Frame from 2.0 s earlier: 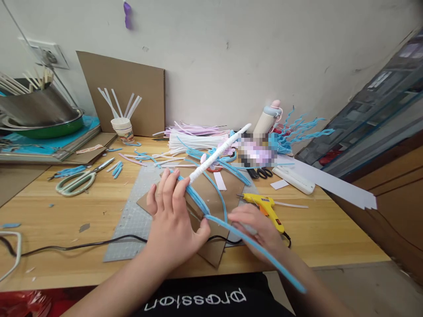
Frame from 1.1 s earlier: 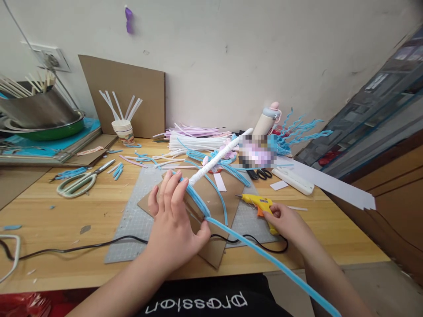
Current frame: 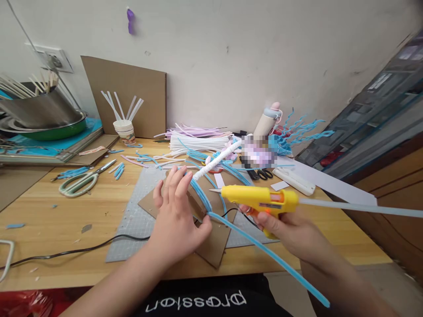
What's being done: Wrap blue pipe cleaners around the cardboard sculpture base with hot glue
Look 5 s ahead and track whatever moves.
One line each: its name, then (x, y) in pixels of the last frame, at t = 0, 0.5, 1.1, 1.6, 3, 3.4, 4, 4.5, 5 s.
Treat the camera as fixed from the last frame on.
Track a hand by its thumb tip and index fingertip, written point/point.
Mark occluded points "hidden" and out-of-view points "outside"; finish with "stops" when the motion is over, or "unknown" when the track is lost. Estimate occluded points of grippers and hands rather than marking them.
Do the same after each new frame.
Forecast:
yellow hot glue gun: (264, 200) (249, 211) (252, 214) (254, 220) (269, 186) (270, 207) stops
pipe cleaner sculpture with round cardboard base: (200, 175) (201, 176) (200, 176) (197, 174) (197, 173) (196, 173) (198, 175) (196, 187) (199, 181)
long blue pipe cleaner: (267, 252) (264, 260) (263, 261) (262, 260) (268, 254) (267, 253) (243, 217) (196, 164) (190, 166)
left hand: (202, 212)/(193, 174) (203, 213)/(197, 175) (202, 213)/(196, 175) (200, 210)/(191, 171) (200, 209)/(190, 170) (199, 209)/(189, 169) (201, 211)/(191, 170) (201, 213)/(190, 170) (203, 213)/(201, 186)
right hand: (251, 212)/(242, 207) (235, 218)/(232, 217) (237, 223)/(244, 232) (242, 231)/(249, 240) (267, 190)/(258, 199) (265, 204)/(278, 217) (227, 219)/(213, 222) (185, 171)/(193, 173) (181, 166)/(192, 171)

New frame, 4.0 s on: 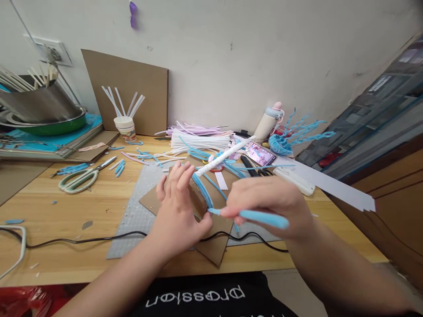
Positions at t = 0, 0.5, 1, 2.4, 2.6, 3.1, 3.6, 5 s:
pipe cleaner sculpture with round cardboard base: (202, 173) (199, 185) (202, 179) (208, 174) (209, 173) (207, 174) (207, 174) (209, 181)
long blue pipe cleaner: (247, 215) (200, 162) (194, 164) (194, 168) (194, 168) (194, 167) (192, 167) (189, 178)
left hand: (203, 209)/(195, 168) (203, 211)/(194, 167) (205, 211)/(205, 184) (207, 210)/(203, 185) (207, 210)/(203, 185) (207, 209)/(202, 184) (208, 210)/(202, 184) (190, 196)/(197, 193)
right hand: (233, 216)/(220, 220) (191, 168)/(197, 171) (186, 163)/(196, 169) (205, 189)/(205, 185) (205, 189)/(206, 183) (207, 196)/(205, 185) (214, 191)/(202, 184) (209, 201)/(198, 199)

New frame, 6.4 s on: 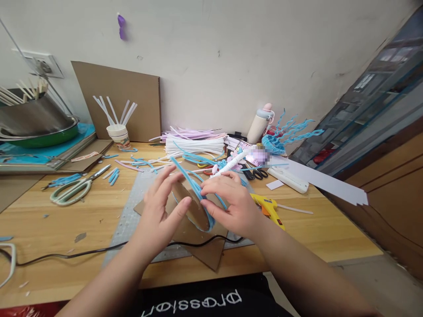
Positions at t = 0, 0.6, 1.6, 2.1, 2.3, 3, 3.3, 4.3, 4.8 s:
yellow hot glue gun: (269, 206) (269, 206) (269, 206) (268, 205) (268, 206) (303, 194) (281, 212) (278, 227) (283, 227)
pipe cleaner sculpture with round cardboard base: (202, 189) (202, 202) (201, 196) (197, 192) (200, 196) (213, 208) (220, 212) stops
long blue pipe cleaner: (188, 179) (189, 180) (216, 238) (190, 200) (201, 215) (230, 255) (241, 262) (243, 262) (245, 263)
left hand: (188, 197)/(185, 177) (200, 202)/(193, 185) (193, 209)/(188, 189) (189, 202)/(181, 185) (191, 208)/(185, 189) (202, 226)/(201, 202) (208, 229)/(210, 207) stops
right hand: (204, 200)/(201, 198) (198, 197)/(203, 196) (218, 229)/(209, 231) (264, 208)/(277, 219) (262, 213)/(272, 211) (306, 200)/(291, 211) (277, 224)/(271, 223) (276, 250)/(251, 213) (274, 248)/(254, 224)

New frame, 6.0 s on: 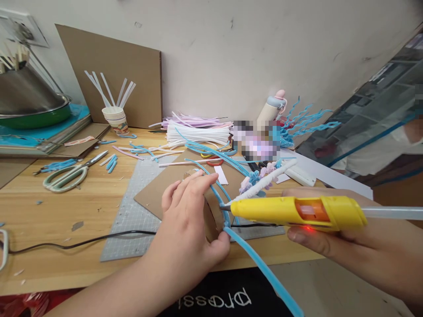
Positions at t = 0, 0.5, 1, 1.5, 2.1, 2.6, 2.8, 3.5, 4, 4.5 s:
yellow hot glue gun: (301, 212) (295, 205) (328, 189) (270, 194) hidden hidden hidden hidden hidden hidden
pipe cleaner sculpture with round cardboard base: (226, 211) (226, 210) (223, 203) (220, 199) (223, 197) (215, 204) (216, 204) (213, 202) (212, 201) (210, 211)
long blue pipe cleaner: (262, 266) (260, 265) (242, 256) (239, 243) (243, 235) (220, 188) (216, 185) (211, 183) (208, 182) (201, 188)
left hand: (216, 224)/(219, 180) (214, 225)/(216, 177) (206, 220)/(198, 171) (207, 215)/(194, 165) (211, 216)/(200, 164) (213, 215)/(202, 167) (213, 214)/(204, 174) (213, 214)/(204, 175) (213, 210)/(203, 185) (197, 197)/(191, 176)
right hand: (285, 229)/(270, 215) (278, 224)/(268, 209) (322, 191)/(302, 206) (267, 188)/(281, 208) (235, 225)/(225, 233) (215, 190)/(216, 194) (213, 188)/(214, 191) (205, 186)/(210, 188) (203, 186)/(207, 186) (192, 194)/(203, 190)

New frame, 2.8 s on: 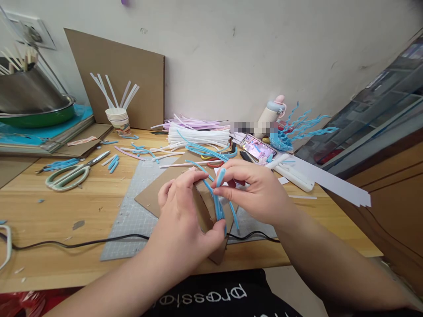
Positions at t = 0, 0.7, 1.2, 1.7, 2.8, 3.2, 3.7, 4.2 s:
pipe cleaner sculpture with round cardboard base: (217, 204) (214, 202) (213, 202) (211, 211) (207, 210) (208, 210) (210, 208) (210, 214)
long blue pipe cleaner: (217, 186) (212, 184) (209, 183) (203, 189) (196, 188) (196, 188) (199, 186) (196, 191)
left hand: (214, 215)/(206, 176) (214, 214)/(206, 176) (213, 211)/(205, 186) (199, 197)/(193, 177) (184, 233)/(203, 216) (184, 234)/(203, 218) (185, 228)/(202, 211) (202, 203)/(195, 173)
right hand: (214, 189)/(215, 192) (206, 187)/(211, 189) (205, 187)/(208, 187) (194, 194)/(205, 191) (191, 188)/(198, 188) (191, 188)/(199, 188) (192, 186)/(200, 185) (192, 194)/(199, 194)

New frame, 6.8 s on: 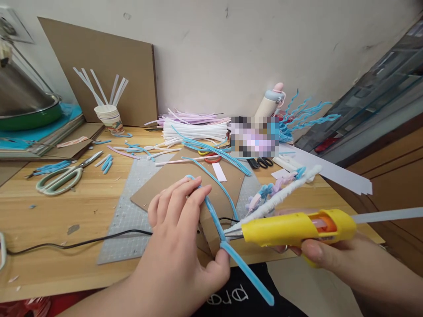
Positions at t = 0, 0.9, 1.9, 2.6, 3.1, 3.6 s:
yellow hot glue gun: (303, 230) (297, 226) (291, 210) (293, 219) (300, 230) (363, 229)
long blue pipe cleaner: (247, 271) (250, 274) (251, 276) (249, 273) (248, 271) (242, 264)
right hand: (295, 245)/(270, 241) (284, 240)/(263, 235) (274, 225)/(273, 236) (278, 238)/(261, 230) (285, 254)/(274, 252) (380, 249)/(298, 230)

